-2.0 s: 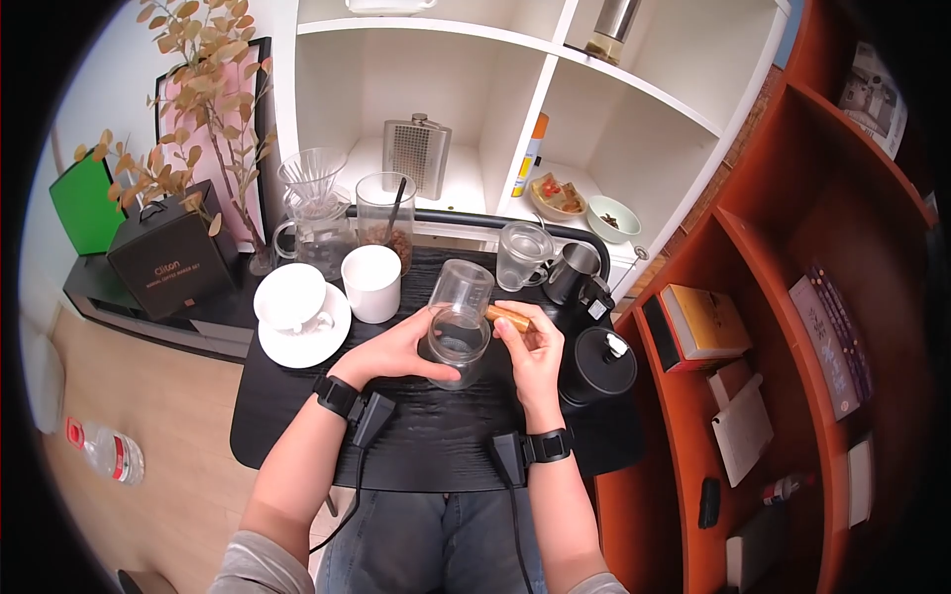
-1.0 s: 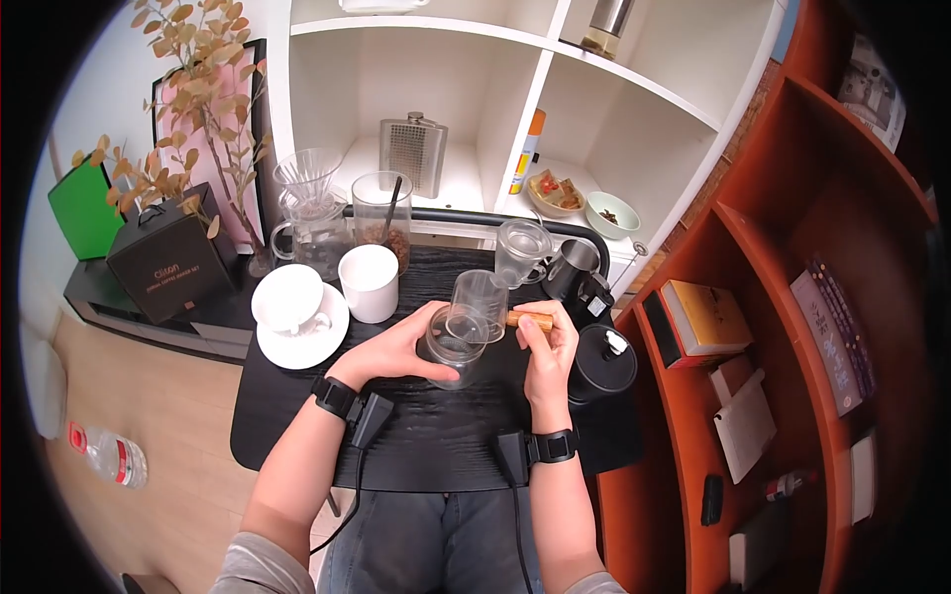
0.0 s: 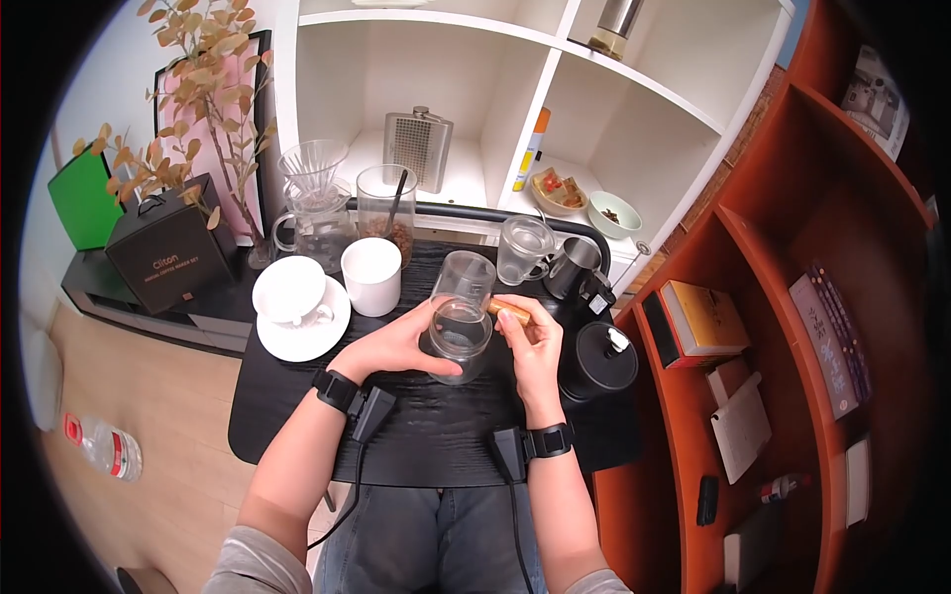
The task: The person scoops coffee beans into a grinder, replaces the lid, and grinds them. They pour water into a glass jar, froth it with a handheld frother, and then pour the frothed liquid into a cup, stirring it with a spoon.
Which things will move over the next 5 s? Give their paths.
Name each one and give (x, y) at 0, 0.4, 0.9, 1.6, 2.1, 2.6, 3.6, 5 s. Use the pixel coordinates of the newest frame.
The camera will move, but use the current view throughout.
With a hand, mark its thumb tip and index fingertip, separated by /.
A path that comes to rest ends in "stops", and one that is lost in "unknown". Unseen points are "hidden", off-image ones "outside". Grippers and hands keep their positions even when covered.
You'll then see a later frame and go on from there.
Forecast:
small glass cup with wooden handle: (464, 287) (459, 291) (460, 298) (476, 286) (459, 298) (471, 309) (475, 285) (478, 304)
right hand: (500, 313)/(498, 297) (498, 314)/(493, 302) (502, 315)/(496, 307) (515, 307)/(512, 301) (500, 314)/(495, 303) (517, 316)/(510, 313) (514, 306)/(510, 299) (522, 309)/(517, 308)

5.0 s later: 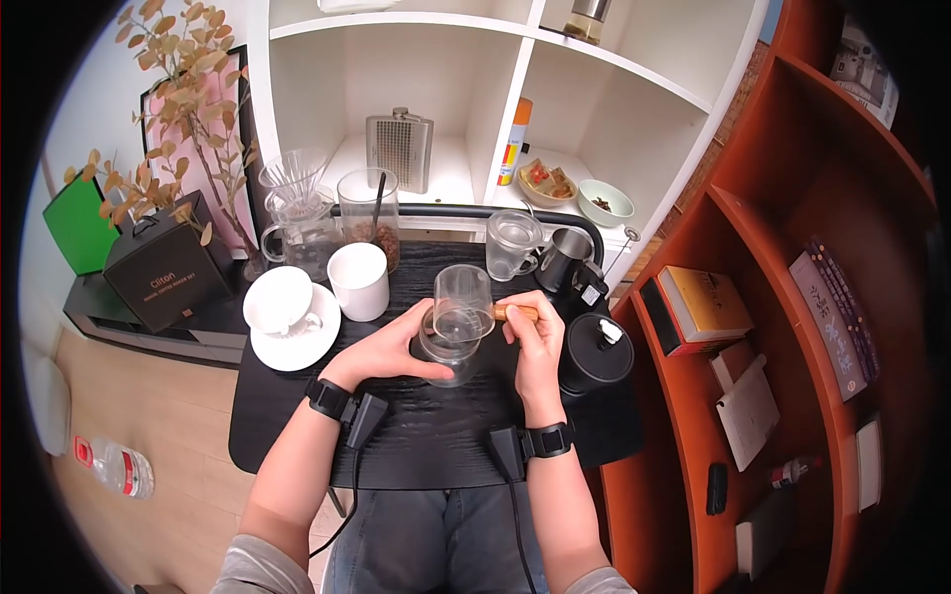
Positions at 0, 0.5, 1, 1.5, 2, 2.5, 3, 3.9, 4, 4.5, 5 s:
small glass cup with wooden handle: (462, 303) (458, 293) (446, 302) (458, 309) (477, 295) (469, 283) (445, 297) (466, 306) (473, 303) (479, 285) (456, 282)
right hand: (507, 305)/(502, 304) (502, 305)/(498, 300) (490, 310)/(484, 305) (507, 309)/(499, 310) (522, 301)/(516, 302) (511, 297)/(507, 296) (489, 306)/(484, 301) (513, 304)/(509, 309) (519, 302)/(515, 307) (526, 294)/(519, 299) (496, 303)/(494, 292)

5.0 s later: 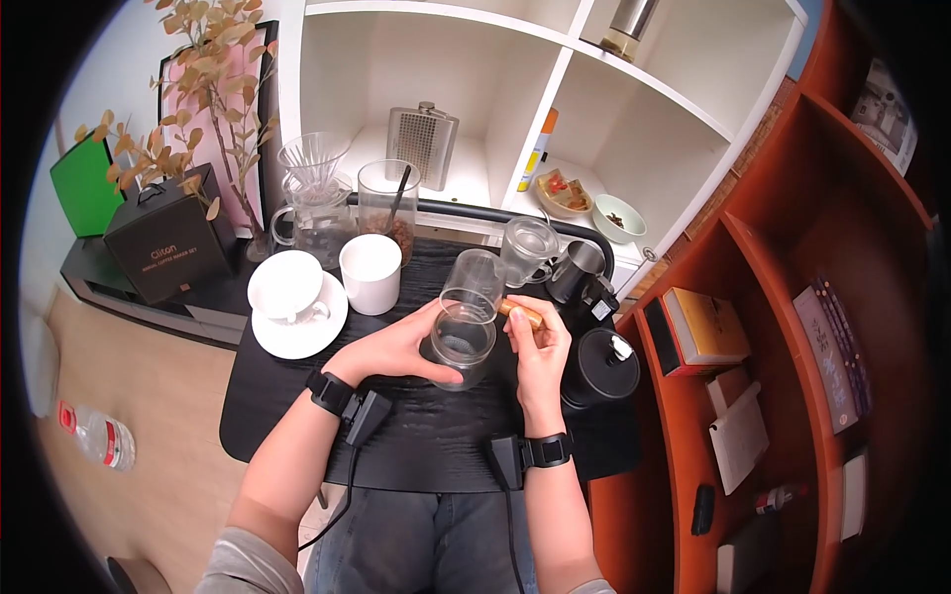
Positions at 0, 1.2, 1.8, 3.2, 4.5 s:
small glass cup with wooden handle: (474, 285) (480, 311) (478, 291) (486, 294) (493, 292)
right hand: (513, 310)/(511, 299) (528, 318)/(525, 314) (520, 313)/(519, 302) (532, 308)/(524, 300) (534, 312)/(523, 300)

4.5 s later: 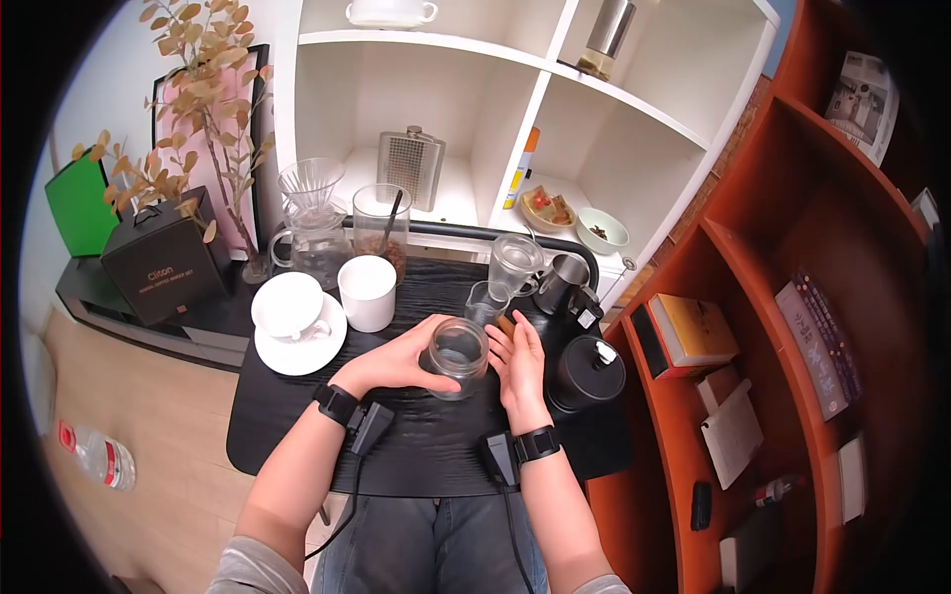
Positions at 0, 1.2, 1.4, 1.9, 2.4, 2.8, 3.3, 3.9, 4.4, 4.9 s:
clear glass jar: (455, 356) (456, 355) (455, 355) (455, 355) (455, 360) (455, 377) (459, 396) stops
steel gooseneck kettle: (560, 284) (560, 284) (560, 284) (569, 287) (649, 250) (710, 259) (628, 421) (590, 458) (587, 449) (575, 439)
left hand: (458, 392)/(466, 327) (457, 392)/(465, 326) (455, 393)/(464, 323) (457, 393)/(466, 327) (454, 394)/(468, 329) (447, 412)/(479, 350) (443, 431)/(488, 373) stops
right hand: (523, 323)/(512, 313) (637, 304)/(624, 310) (607, 291)/(596, 298) (601, 290)/(604, 303) (690, 258)/(693, 274) (767, 280)/(765, 298) (700, 429)/(707, 451) (648, 468)/(657, 490) (646, 461)/(654, 479) (637, 449)/(645, 469)

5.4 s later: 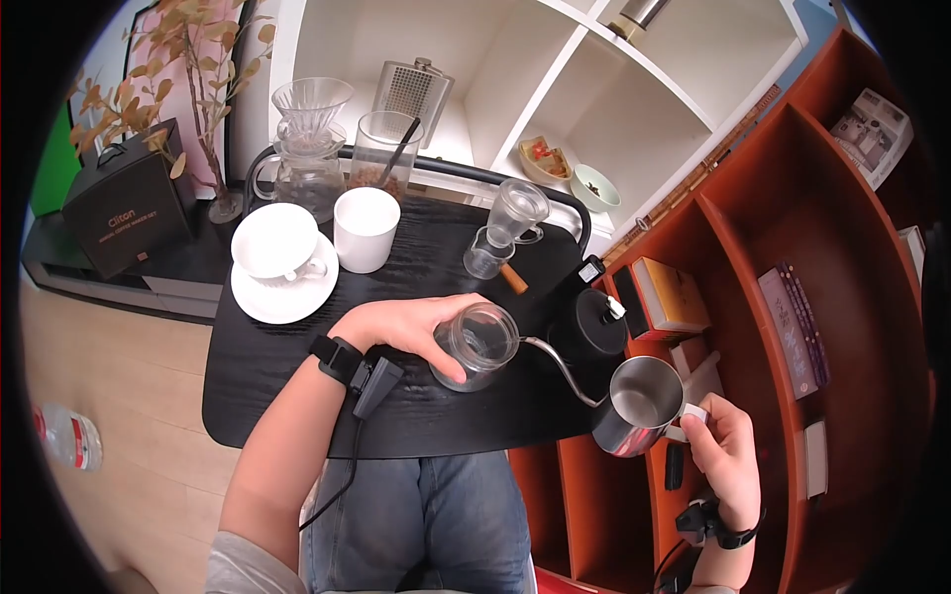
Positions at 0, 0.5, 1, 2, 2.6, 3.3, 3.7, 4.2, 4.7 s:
steel gooseneck kettle: (637, 405) (619, 392) (630, 406) (638, 394) (751, 296) (618, 243) (581, 237) stops
right hand: (684, 417)/(688, 435) (667, 402)/(672, 422) (677, 414)/(681, 433) (692, 404)/(697, 428) (799, 327)/(787, 346) (649, 250)/(648, 270) (612, 247)/(613, 263) (608, 249)/(607, 259) (583, 286)/(587, 268)

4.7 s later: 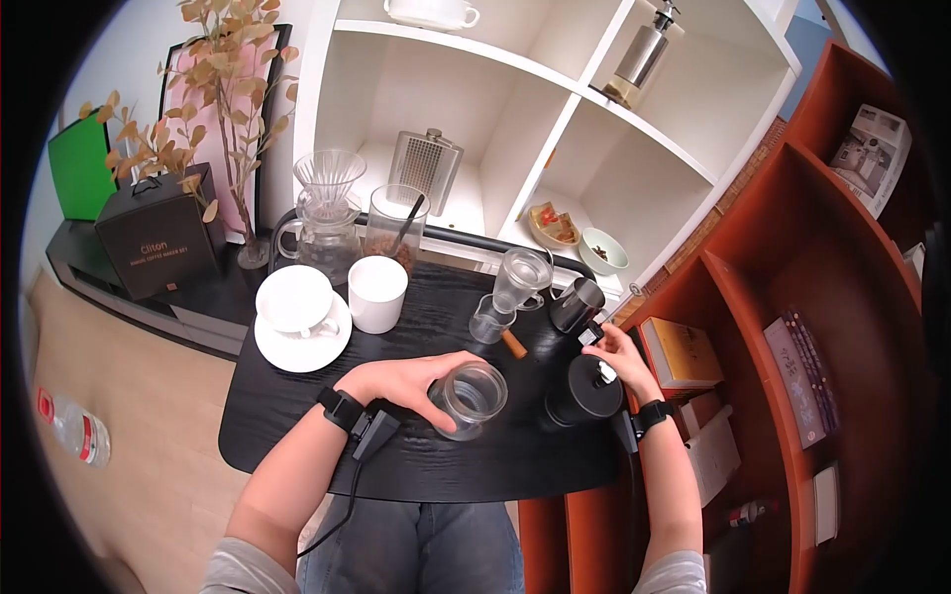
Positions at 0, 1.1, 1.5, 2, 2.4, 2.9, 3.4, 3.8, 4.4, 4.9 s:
black handheld milk frother: (591, 336) (600, 449) (599, 429) (542, 394) (518, 365) (492, 334) (499, 339) (504, 342) (505, 337) (515, 335)
left hand: (453, 434)/(493, 373) (455, 561)/(459, 531) outside outside unknown
right hand: (584, 350)/(589, 331) (588, 468)/(596, 434) (594, 449)/(598, 409) (547, 402)/(564, 372) unknown

